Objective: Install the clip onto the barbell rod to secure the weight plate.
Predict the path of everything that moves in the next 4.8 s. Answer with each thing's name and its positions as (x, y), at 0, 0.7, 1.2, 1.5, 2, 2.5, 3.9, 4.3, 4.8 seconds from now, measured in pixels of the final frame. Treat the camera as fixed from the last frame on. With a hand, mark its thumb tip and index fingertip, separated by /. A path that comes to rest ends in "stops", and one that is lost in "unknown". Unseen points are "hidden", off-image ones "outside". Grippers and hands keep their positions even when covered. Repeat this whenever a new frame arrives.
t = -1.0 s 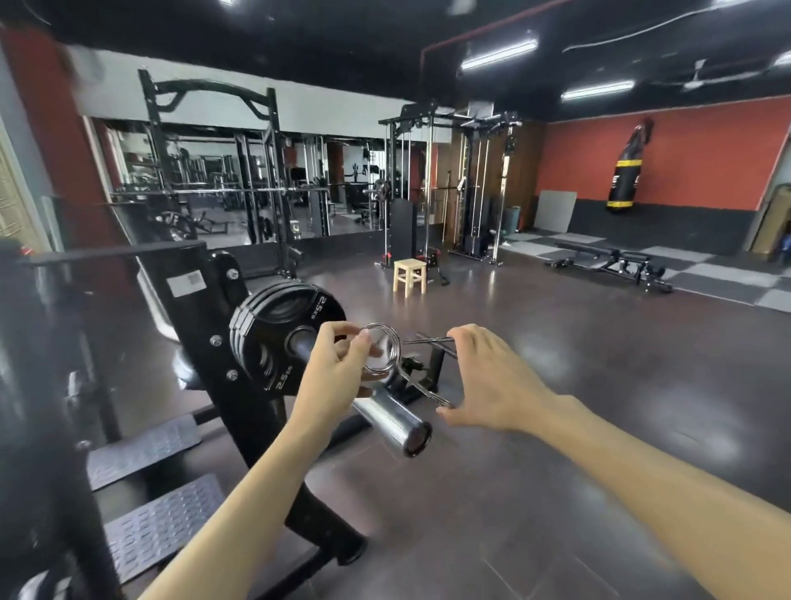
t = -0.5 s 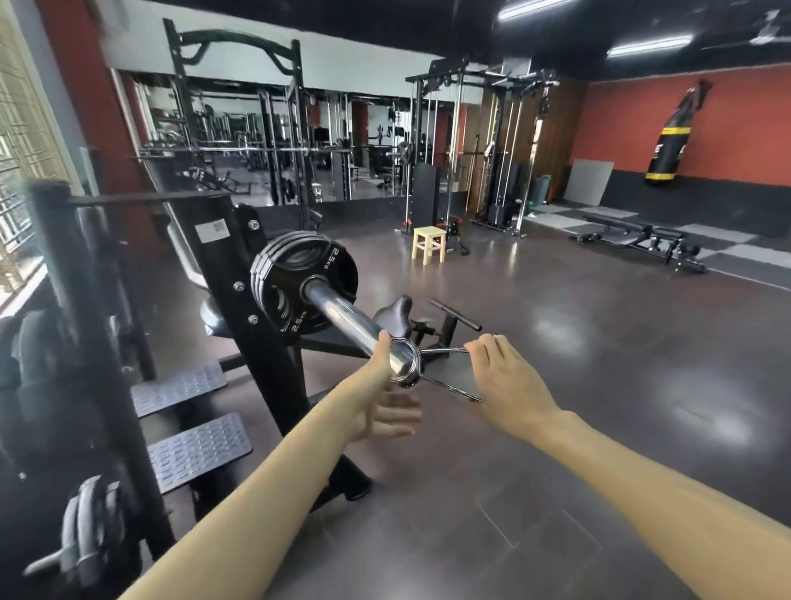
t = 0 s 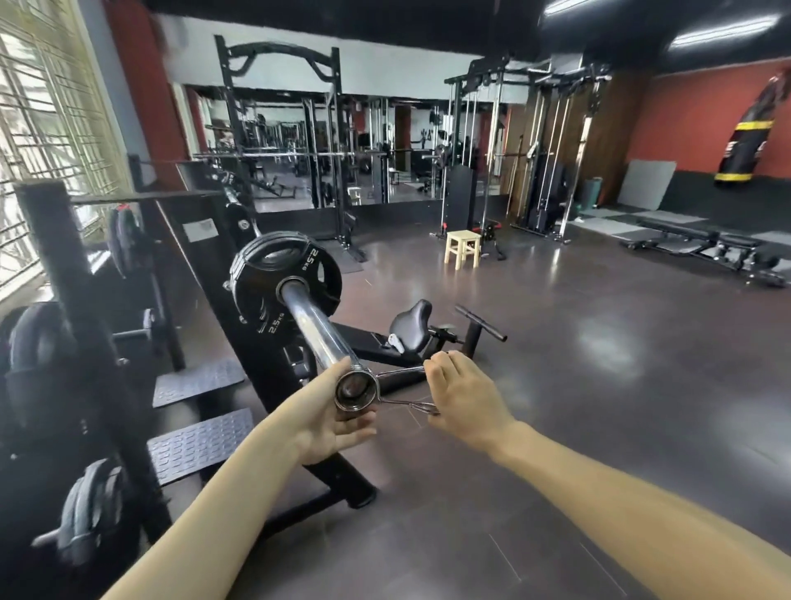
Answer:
metal spring barbell clip: (381, 388) (377, 382) (377, 376) (376, 381) (381, 375) (376, 378) (319, 293) stops
left hand: (356, 362)/(375, 393) (349, 356)/(365, 385) (337, 354)/(372, 379) (336, 345)/(363, 380) (340, 348)/(359, 375) (361, 349)/(359, 400) (310, 276)/(308, 301) (303, 274)/(312, 301) (301, 280)/(310, 302)
right hand: (436, 426)/(433, 368) (424, 395)/(414, 356) (426, 362)/(415, 343) (420, 393)/(415, 359) (431, 324)/(423, 356) (394, 341)/(415, 397) (354, 293)/(348, 306) (343, 284)/(341, 306) (343, 292)/(343, 311)

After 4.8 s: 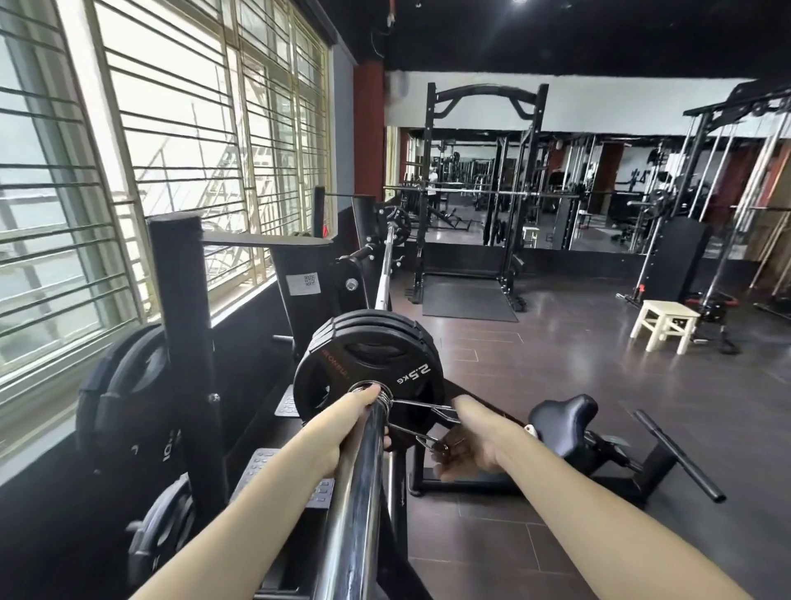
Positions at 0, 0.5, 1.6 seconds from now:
left hand: (384, 389)/(389, 422) (382, 384)/(390, 417) (355, 337)/(338, 311)
right hand: (446, 415)/(436, 449) (458, 418)/(440, 438) (377, 345)/(407, 323)

